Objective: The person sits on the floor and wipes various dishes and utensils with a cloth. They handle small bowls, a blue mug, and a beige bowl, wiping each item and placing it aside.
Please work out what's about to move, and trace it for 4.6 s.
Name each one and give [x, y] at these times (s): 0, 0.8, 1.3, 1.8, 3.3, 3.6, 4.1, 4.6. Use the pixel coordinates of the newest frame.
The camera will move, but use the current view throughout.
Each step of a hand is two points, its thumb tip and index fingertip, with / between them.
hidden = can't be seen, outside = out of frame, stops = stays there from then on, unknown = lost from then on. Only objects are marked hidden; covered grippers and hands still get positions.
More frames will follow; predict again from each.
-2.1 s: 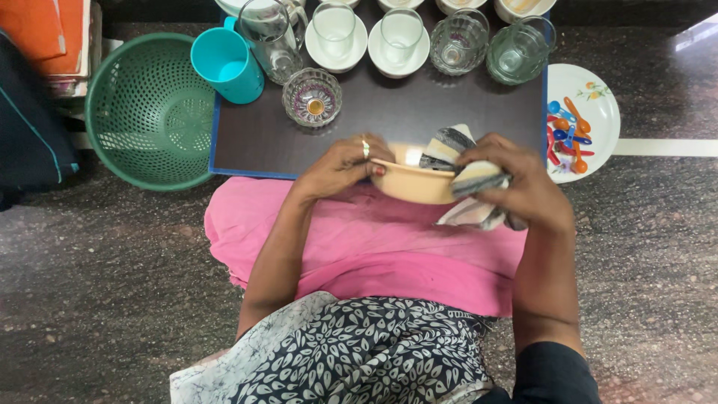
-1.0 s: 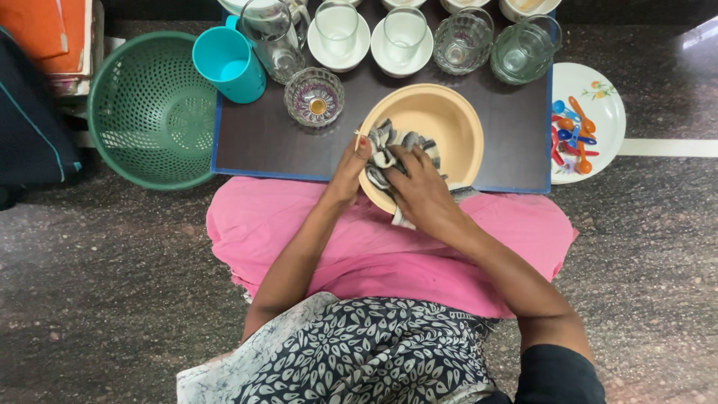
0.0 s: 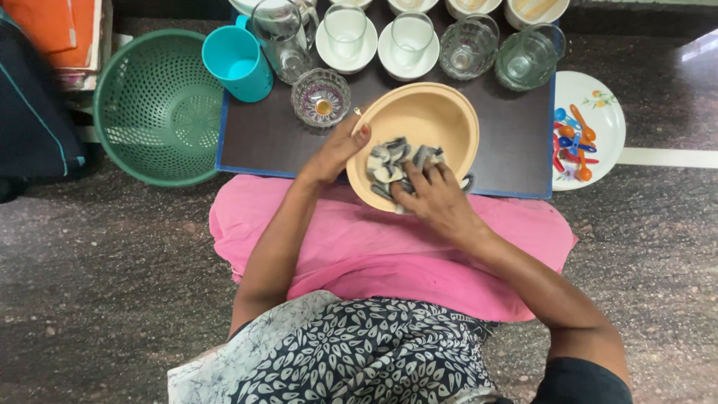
beige plastic bowl: [413, 147] [415, 140] [406, 121] [417, 120] [432, 132] [427, 137] stops
grey and cream striped cloth: [406, 171] [422, 119] [389, 147] [389, 145] [404, 120] [426, 114] [431, 117] [431, 105]
left hand: [368, 128]/[381, 109] [359, 133]/[377, 119] [357, 130]/[368, 117] [374, 138]/[367, 93] [380, 147]/[384, 100] [382, 144]/[385, 100] [383, 143]/[384, 102] [377, 143]/[380, 107]
right hand: [406, 197]/[395, 176] [420, 168]/[416, 135] [384, 177]/[387, 143] [381, 187]/[382, 155] [397, 149]/[394, 106] [415, 135]/[429, 82] [419, 137]/[438, 79] [416, 137]/[429, 88]

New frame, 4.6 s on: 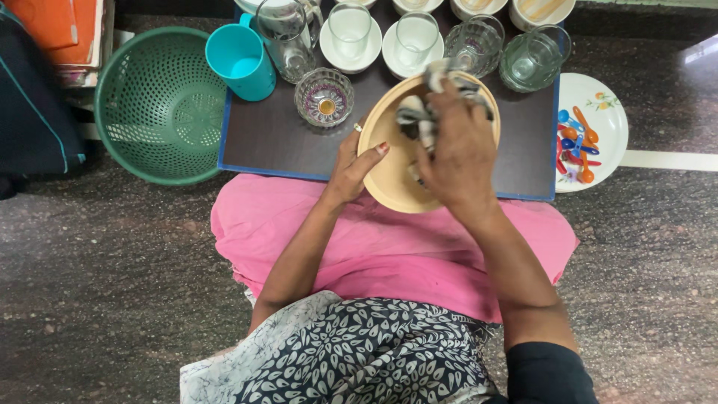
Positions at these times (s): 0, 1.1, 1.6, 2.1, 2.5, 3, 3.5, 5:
beige plastic bowl: [429, 143] [424, 134] [410, 131] [416, 129] [400, 119] [409, 136] [418, 110] [412, 100]
grey and cream striped cloth: [435, 112] [385, 142] [429, 165] [433, 112] [417, 142] [411, 150] [411, 100] [388, 93]
left hand: [381, 149]/[384, 113] [350, 121]/[377, 117] [357, 115]/[368, 103] [376, 121]/[379, 91] [363, 104]/[368, 74] [361, 128]/[367, 111] [365, 104]/[369, 77] [355, 112]/[367, 102]
right hand: [420, 143]/[434, 95] [366, 181]/[359, 165] [414, 203]/[399, 193] [406, 147]/[393, 113] [401, 181]/[390, 165] [402, 164]/[406, 143] [386, 145]/[375, 123] [387, 136]/[373, 120]

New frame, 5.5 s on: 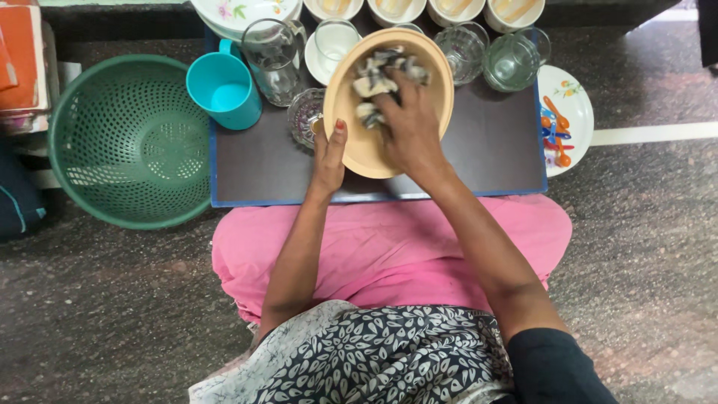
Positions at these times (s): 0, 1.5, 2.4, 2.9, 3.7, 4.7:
beige plastic bowl: [388, 103] [422, 155] [415, 153] [420, 166] [423, 159] [412, 143]
grey and cream striped cloth: [387, 81] [409, 140] [384, 167] [397, 171] [398, 155] [382, 160]
left hand: [338, 125]/[347, 112] [379, 143]/[382, 123] [367, 143]/[380, 126] [379, 140]/[393, 128] [371, 136]/[387, 126] [357, 132]/[370, 121]
right hand: [379, 131]/[372, 105] [398, 174]/[395, 164] [377, 211]/[375, 181] [397, 200]/[387, 180] [398, 186]/[391, 167] [387, 191]/[382, 168]

